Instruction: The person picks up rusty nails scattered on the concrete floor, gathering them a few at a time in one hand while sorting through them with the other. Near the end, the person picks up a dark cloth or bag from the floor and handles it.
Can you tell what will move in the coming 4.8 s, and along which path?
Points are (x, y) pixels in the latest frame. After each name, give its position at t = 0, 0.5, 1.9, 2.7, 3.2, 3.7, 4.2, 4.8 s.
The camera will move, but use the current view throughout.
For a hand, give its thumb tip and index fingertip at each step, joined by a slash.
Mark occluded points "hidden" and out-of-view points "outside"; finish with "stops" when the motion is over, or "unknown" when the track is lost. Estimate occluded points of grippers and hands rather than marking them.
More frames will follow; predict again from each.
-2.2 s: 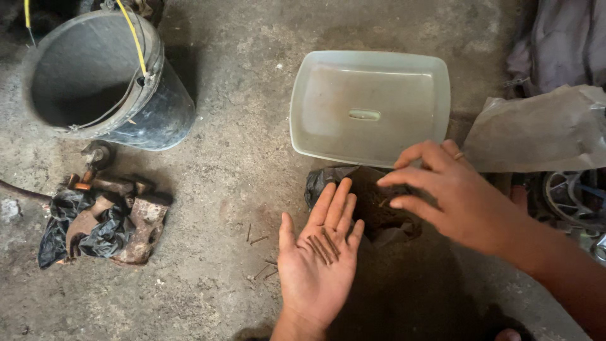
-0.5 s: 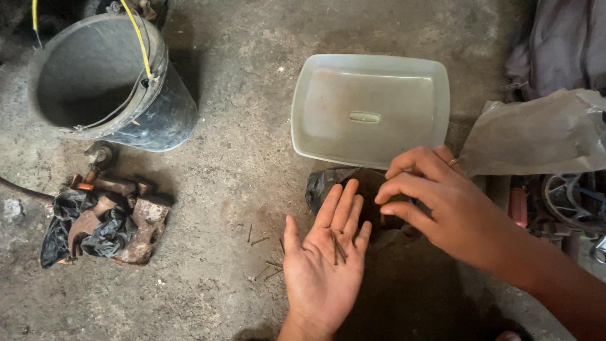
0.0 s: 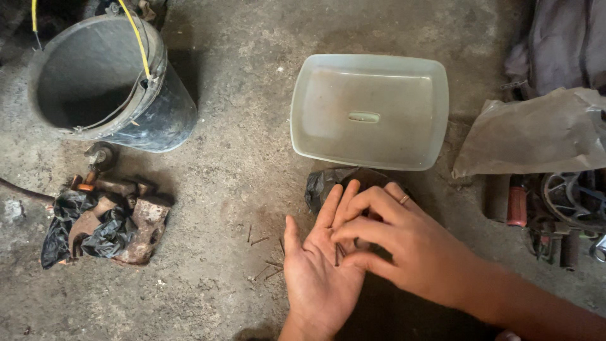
small bunch of rusty nails: (338, 252) (339, 249) (344, 247) (350, 246) (340, 236) stops
left hand: (286, 219)/(342, 187) (282, 217)/(337, 181) (282, 217)/(340, 183) (292, 218)/(351, 193) (288, 213)/(341, 181) (304, 212)/(336, 180) (308, 212)/(330, 181) (292, 215)/(330, 183)
right hand: (350, 265)/(341, 240) (341, 268)/(340, 245) (356, 272)/(338, 234) (361, 267)/(350, 238) (356, 250)/(349, 230) (354, 243)/(354, 230) (359, 242)/(362, 225) (378, 222)/(370, 203)

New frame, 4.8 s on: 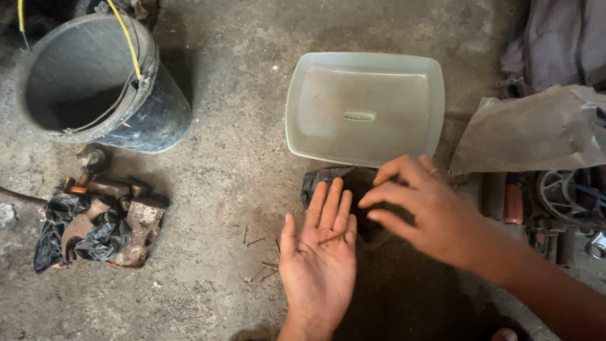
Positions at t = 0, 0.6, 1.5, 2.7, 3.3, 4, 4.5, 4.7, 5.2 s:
left hand: (287, 215)/(325, 182) (286, 221)/(333, 186) (264, 219)/(273, 191) (233, 253)/(230, 237) (236, 257)/(232, 242) (239, 253)/(244, 234) (245, 244)/(261, 221) (250, 247)/(270, 227) (246, 257)/(257, 240)
right hand: (374, 221)/(366, 202) (330, 257)/(329, 242) (351, 224)/(338, 202) (296, 268)/(289, 261) (309, 270)/(298, 268) (321, 263)/(309, 264) (296, 259)/(291, 254) (265, 261)/(257, 260) (319, 282)/(296, 261)

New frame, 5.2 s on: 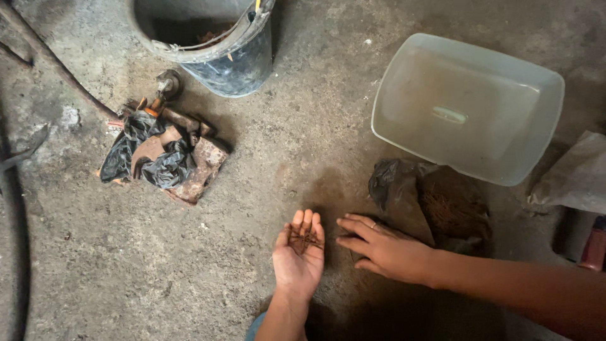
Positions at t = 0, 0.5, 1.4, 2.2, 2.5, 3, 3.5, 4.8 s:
right hand: (358, 269)/(339, 242) (355, 258)/(347, 253) (344, 249)/(328, 224) (334, 241)/(335, 235) (334, 230)/(338, 224) (364, 245)/(356, 231) (381, 253)/(376, 242) (379, 243)/(375, 221)

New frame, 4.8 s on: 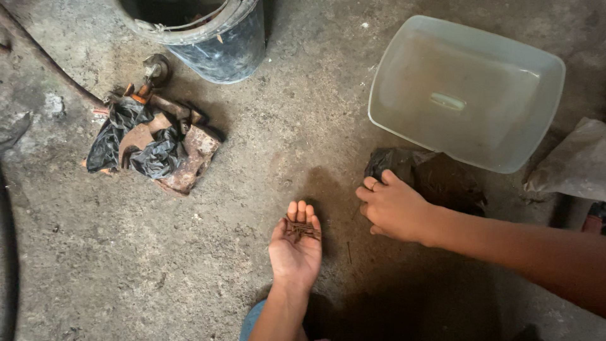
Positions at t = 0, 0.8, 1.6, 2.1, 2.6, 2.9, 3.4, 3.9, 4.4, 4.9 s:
handful of rusty nails: (300, 231) (315, 225) (310, 224) (303, 223) (308, 221) (311, 219) (373, 203) (437, 204) (439, 202) (439, 208)
left hand: (280, 220)/(295, 203) (295, 214)/(311, 200) (290, 213)/(304, 198) (284, 214)/(298, 197) (287, 211)/(301, 195) (288, 211)/(305, 192) (351, 182)/(375, 163) (412, 179)/(449, 154) (413, 181)/(448, 158) (411, 186)/(444, 166)
right hand: (377, 234)/(372, 212) (337, 223)/(339, 218) (349, 219)/(353, 212) (346, 244)/(342, 233) (363, 241)/(354, 241) (359, 234)/(349, 233) (394, 197)/(386, 182) (495, 193)/(491, 179) (478, 211)/(474, 201) (507, 204)/(505, 196)

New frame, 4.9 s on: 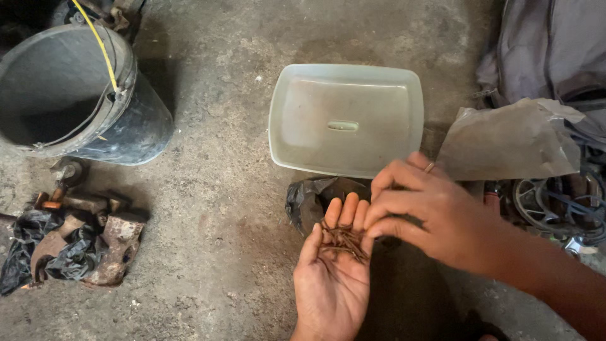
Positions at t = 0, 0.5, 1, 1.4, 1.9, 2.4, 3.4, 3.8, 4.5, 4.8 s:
handful of rusty nails: (343, 241) (331, 241) (328, 241) (313, 241) (313, 241) (319, 242) (322, 243) stops
single rusty nail: hidden hidden (338, 229) (349, 204) hidden hidden hidden hidden hidden hidden
single rusty nail: hidden hidden hidden hidden hidden hidden hidden (339, 232) (347, 219) (362, 205)
left hand: (314, 226)/(339, 200) (303, 225)/(327, 198) (299, 229)/(322, 201) (285, 229)/(306, 197) (286, 228)/(307, 197) (291, 231)/(313, 199) (295, 230)/(319, 197) stops
right hand: (377, 234)/(376, 224) (390, 215)/(388, 194) (357, 237)/(360, 219) (370, 218)/(374, 198) (370, 231)/(367, 211) (347, 259)/(349, 241) (375, 225)/(375, 201) (354, 246)/(351, 228) (365, 230)/(366, 209) (375, 221)/(375, 196)

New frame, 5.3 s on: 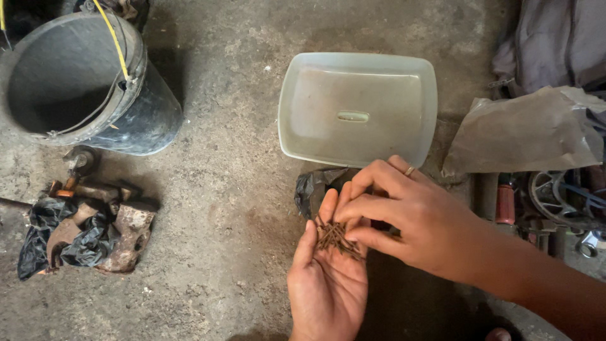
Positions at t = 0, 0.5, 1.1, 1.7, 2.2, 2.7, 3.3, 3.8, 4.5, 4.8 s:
handful of rusty nails: (335, 237) (335, 235) (329, 235) (337, 235) (336, 237) (325, 234) (318, 232) (321, 233) (322, 241) (321, 241)
single rusty nail: hidden hidden hidden hidden hidden (341, 247) (373, 199) hidden hidden hidden
left hand: (307, 224)/(334, 192) (307, 225)/(334, 193) (299, 220)/(326, 185) (307, 222)/(336, 187) (308, 224)/(336, 190) (296, 221)/(320, 183) (286, 220)/(309, 183) (292, 221)/(314, 186) (298, 228)/(320, 196) (294, 230)/(318, 197)
right hand: (352, 237)/(345, 219) (358, 226)/(356, 209) (392, 208)/(386, 184) (350, 246)/(346, 226) (351, 246)/(353, 227) (363, 259)/(368, 243) (391, 218)/(394, 197) (371, 240)/(374, 222) (353, 266)/(357, 249) (356, 266)/(360, 250)

